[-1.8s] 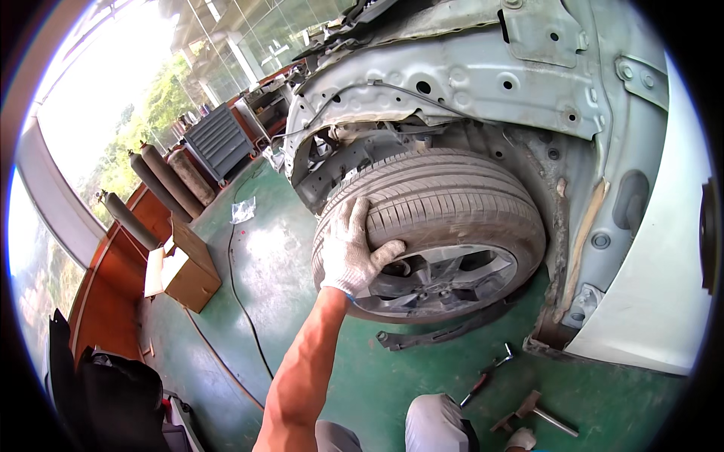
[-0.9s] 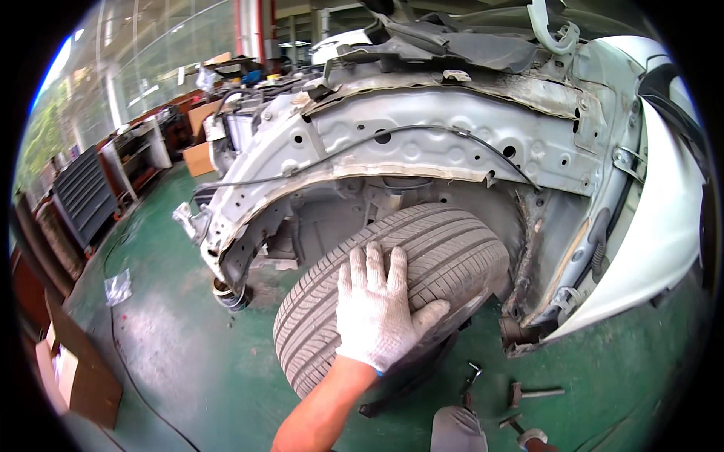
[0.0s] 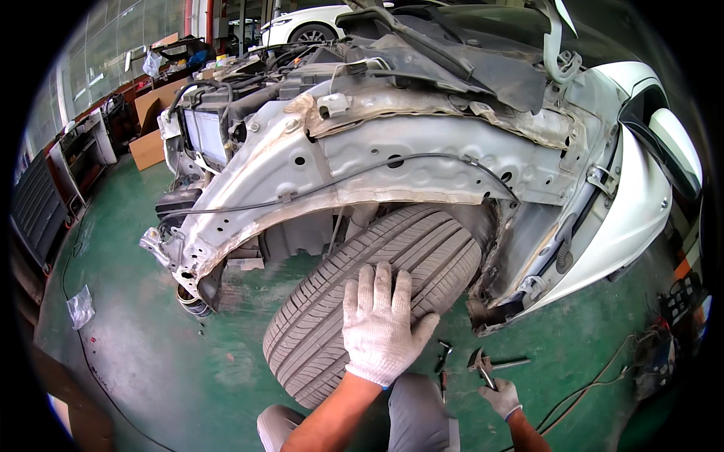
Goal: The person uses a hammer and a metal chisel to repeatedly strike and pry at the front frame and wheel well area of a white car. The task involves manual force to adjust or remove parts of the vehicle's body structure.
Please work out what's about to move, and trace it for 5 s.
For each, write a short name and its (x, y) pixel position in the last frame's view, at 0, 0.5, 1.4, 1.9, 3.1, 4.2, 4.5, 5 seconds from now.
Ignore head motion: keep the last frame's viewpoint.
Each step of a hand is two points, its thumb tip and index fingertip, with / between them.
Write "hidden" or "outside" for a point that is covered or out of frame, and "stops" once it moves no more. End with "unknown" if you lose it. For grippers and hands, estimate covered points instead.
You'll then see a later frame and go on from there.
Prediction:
body hammer with long flat chisel-like head: (486, 376) (485, 357) (547, 215) (555, 184) (566, 256) (400, 285) (394, 290) (398, 292)
left hand: (430, 316)/(403, 273) (420, 122)/(430, 63) (421, 72)/(413, 66) (423, 64)/(423, 63) (427, 87)/(421, 71) (407, 91)/(393, 60) (425, 89)/(399, 62) (425, 85)/(402, 64)
right hand: (479, 391)/(491, 394) (482, 376)/(492, 377) (551, 241)/(565, 208) (568, 208)/(579, 175) (534, 271)/(541, 265) (397, 313)/(409, 297) (394, 316)/(406, 301) (398, 316)/(410, 303)

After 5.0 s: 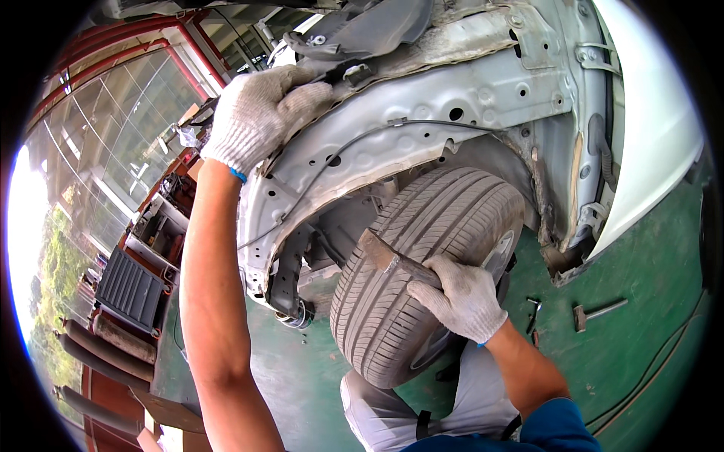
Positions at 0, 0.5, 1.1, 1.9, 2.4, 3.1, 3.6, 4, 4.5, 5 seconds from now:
body hammer with long flat chisel-like head: (409, 266) (420, 264) (486, 182) (503, 90) (499, 91) (508, 100) (518, 107) (530, 62) (462, 86) (507, 67)
left hand: (321, 88)/(309, 77) (334, 94)/(318, 71) (334, 95)/(304, 84) (325, 87)/(305, 85) (326, 89)/(305, 84) (312, 99)/(304, 85) (311, 94)/(310, 79) (307, 96)/(308, 79) (306, 95)/(308, 82) (300, 97)/(302, 85)
right hand: (411, 289)/(427, 274) (414, 286)/(431, 271) (461, 228)/(470, 198) (489, 140)/(493, 124) (485, 142)/(491, 124) (490, 149)/(496, 128) (481, 150)/(486, 126) (518, 122)/(513, 66) (465, 126)/(476, 119) (495, 115)/(496, 118)

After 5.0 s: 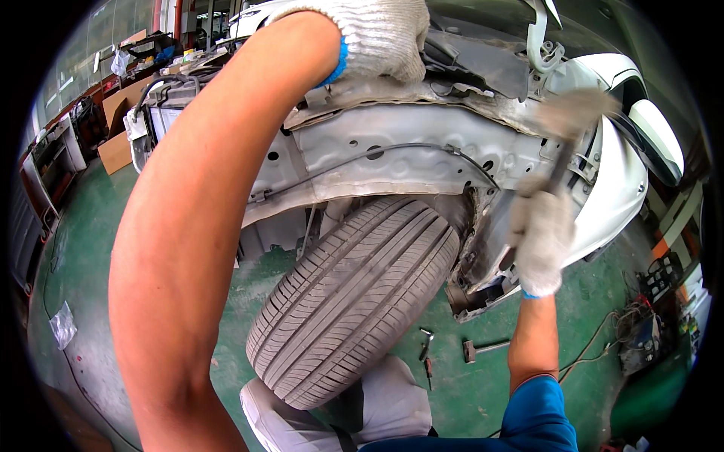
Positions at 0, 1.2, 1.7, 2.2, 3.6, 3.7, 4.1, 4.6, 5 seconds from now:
body hammer with long flat chisel-like head: (561, 162) (500, 192) (481, 213) (497, 237) (378, 253) (373, 256) (372, 254) (369, 253) (383, 254)
left hand: (409, 70)/(396, 57) (403, 78)/(392, 52) (403, 81)/(401, 63) (401, 78)/(398, 58) (422, 82)/(403, 50) (420, 84)/(402, 51) (435, 79)/(438, 43) (441, 89)/(454, 68) (418, 75)/(418, 60)
right hand: (541, 189)/(523, 185) (485, 226)/(493, 212) (499, 240)/(507, 202) (529, 255)/(531, 216) (383, 282)/(391, 266) (379, 284)/(390, 268) (378, 282)/(391, 267) (381, 284)/(388, 268) (388, 285)/(396, 267)

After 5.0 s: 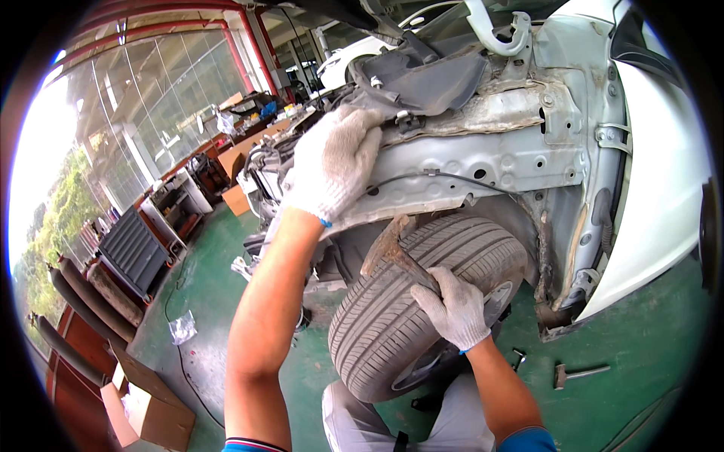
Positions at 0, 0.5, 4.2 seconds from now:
body hammer with long flat chisel-like head: (413, 267) (423, 261) (157, 417)
small sledgehammer with blocky head and metal handle: (576, 374) (576, 374) (213, 399)
left hand: (374, 132)/(377, 118) (304, 128)/(308, 116) (216, 384)/(242, 427)
right hand: (415, 292)/(428, 278) (422, 288)/(435, 274) (129, 408)/(165, 413)

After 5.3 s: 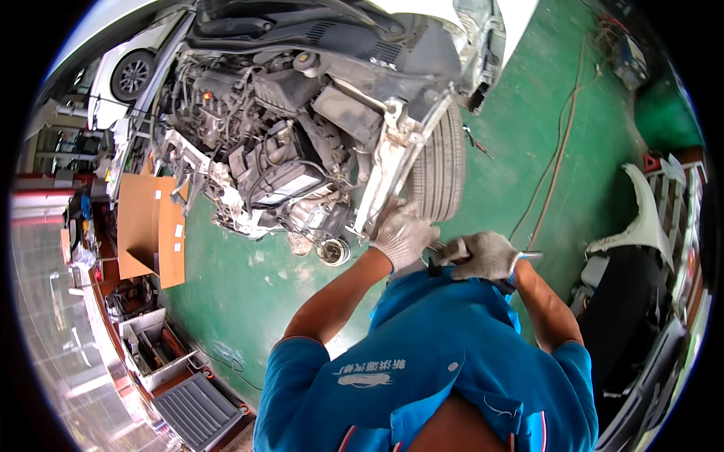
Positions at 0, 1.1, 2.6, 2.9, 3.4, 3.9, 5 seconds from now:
body hammer with long flat chisel-like head: (473, 253) (505, 237) (410, 181) (425, 181) (430, 188) (416, 182) (432, 187)
left hand: (421, 237)/(425, 234) (383, 162)/(374, 159) (386, 157)/(363, 161) (384, 156)/(362, 161) (378, 153)/(373, 151) (372, 158)/(368, 164) (381, 162)/(363, 168)
right hand: (458, 273)/(453, 253) (491, 238)/(486, 239) (399, 192)/(401, 194) (412, 195)/(409, 192) (414, 203)/(406, 207) (406, 199)/(394, 205) (419, 195)/(409, 203)

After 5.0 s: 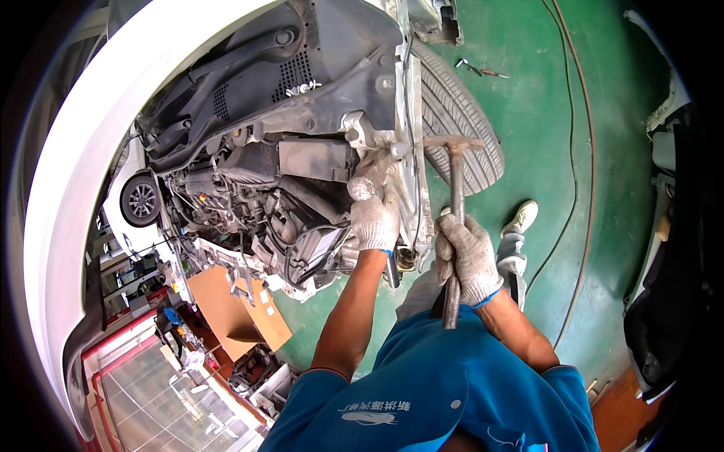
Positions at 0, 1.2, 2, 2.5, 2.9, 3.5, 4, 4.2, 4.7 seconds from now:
body hammer with long flat chisel-like head: (457, 194) (424, 195) (457, 185) (532, 193) (430, 180) (416, 182) (403, 176) (439, 177) (428, 174)
small sledgehammer with blocky head and metal handle: (376, 197) (384, 191) (371, 183) (368, 179) (368, 182) stops
left hand: (390, 183)/(376, 196) (399, 175)/(386, 188) (388, 173)/(378, 175) (385, 172)/(372, 183) (386, 171)/(370, 184) (389, 172)/(376, 176) stops
right hand: (446, 217)/(439, 228) (411, 220)/(408, 231) (445, 209)/(440, 211) (508, 217)/(495, 214) (417, 206)/(421, 205) (413, 202)/(417, 209) (400, 203)/(411, 198) (431, 206)/(433, 206) (417, 198)/(418, 203)

